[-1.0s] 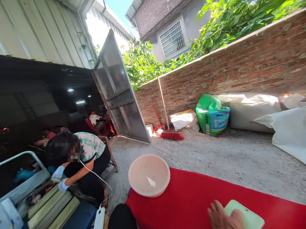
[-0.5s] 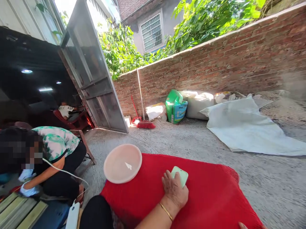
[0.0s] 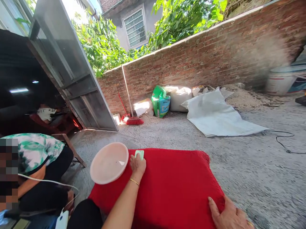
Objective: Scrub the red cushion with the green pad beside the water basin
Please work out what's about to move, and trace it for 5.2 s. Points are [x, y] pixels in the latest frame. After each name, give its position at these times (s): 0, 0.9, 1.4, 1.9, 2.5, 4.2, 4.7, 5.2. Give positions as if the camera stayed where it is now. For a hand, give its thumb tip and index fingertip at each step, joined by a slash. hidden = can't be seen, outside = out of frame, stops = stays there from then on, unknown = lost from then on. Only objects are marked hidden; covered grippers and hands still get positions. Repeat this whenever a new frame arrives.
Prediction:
light green scrub pad: [139, 156] [180, 157] [147, 166] [176, 177] [179, 181] [155, 187] [138, 188] [122, 189]
left hand: [142, 159]/[139, 154] [185, 165]/[178, 157] [150, 172]/[147, 164] [178, 186]/[171, 173] [182, 192]/[176, 177] [156, 198]/[150, 183] [143, 199]/[137, 185] [125, 197]/[122, 186]

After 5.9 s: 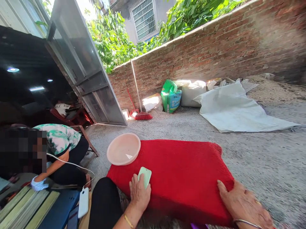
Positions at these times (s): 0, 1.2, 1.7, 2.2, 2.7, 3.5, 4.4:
light green scrub pad: [144, 177] hidden hidden [155, 158] [189, 173] [168, 164] [161, 168]

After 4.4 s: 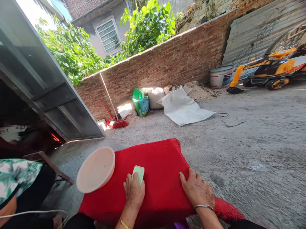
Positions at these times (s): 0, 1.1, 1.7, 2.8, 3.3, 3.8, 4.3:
light green scrub pad: [138, 176] [135, 178] [140, 178] [149, 178] [134, 180] [133, 176] [131, 173]
left hand: [141, 182]/[138, 174] [138, 184]/[136, 176] [142, 185]/[139, 176] [148, 184]/[145, 174] [137, 187]/[134, 178] [136, 181]/[133, 173] [133, 179]/[130, 172]

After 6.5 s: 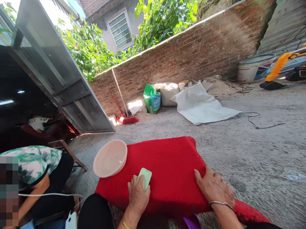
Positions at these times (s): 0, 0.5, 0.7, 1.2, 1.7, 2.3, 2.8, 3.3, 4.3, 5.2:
light green scrub pad: [144, 179] [127, 183] [142, 182] [145, 187] [130, 186] [119, 185] [118, 184] [140, 182] [147, 186] [128, 183]
left hand: [144, 185]/[141, 176] [129, 188]/[127, 180] [143, 189]/[141, 179] [144, 194]/[142, 183] [131, 191]/[129, 183] [121, 189]/[119, 182] [119, 188]/[118, 181] [140, 189]/[138, 179] [146, 192]/[144, 182] [129, 188]/[127, 180]

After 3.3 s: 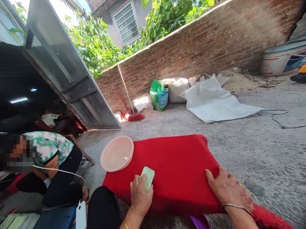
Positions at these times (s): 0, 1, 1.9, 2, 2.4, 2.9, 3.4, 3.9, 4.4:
light green scrub pad: [146, 179] [154, 183] [134, 179] [142, 181] [133, 176] [135, 176] [136, 176] [137, 177] [143, 174]
left hand: [147, 186]/[145, 176] [152, 189]/[150, 178] [135, 184]/[133, 176] [142, 188]/[141, 179] [135, 181]/[133, 173] [136, 182]/[135, 174] [137, 183]/[136, 174] [138, 184]/[137, 176] [144, 180]/[143, 172]

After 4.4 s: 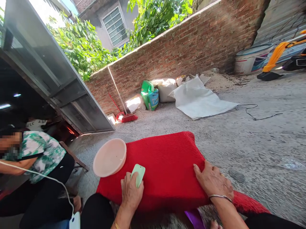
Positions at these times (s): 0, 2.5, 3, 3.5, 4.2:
light green scrub pad: [138, 175] [147, 153] [156, 152] [164, 151] [177, 148]
left hand: [138, 181]/[137, 172] [150, 158]/[148, 153] [159, 158]/[156, 153] [166, 155]/[162, 148] [180, 153]/[175, 146]

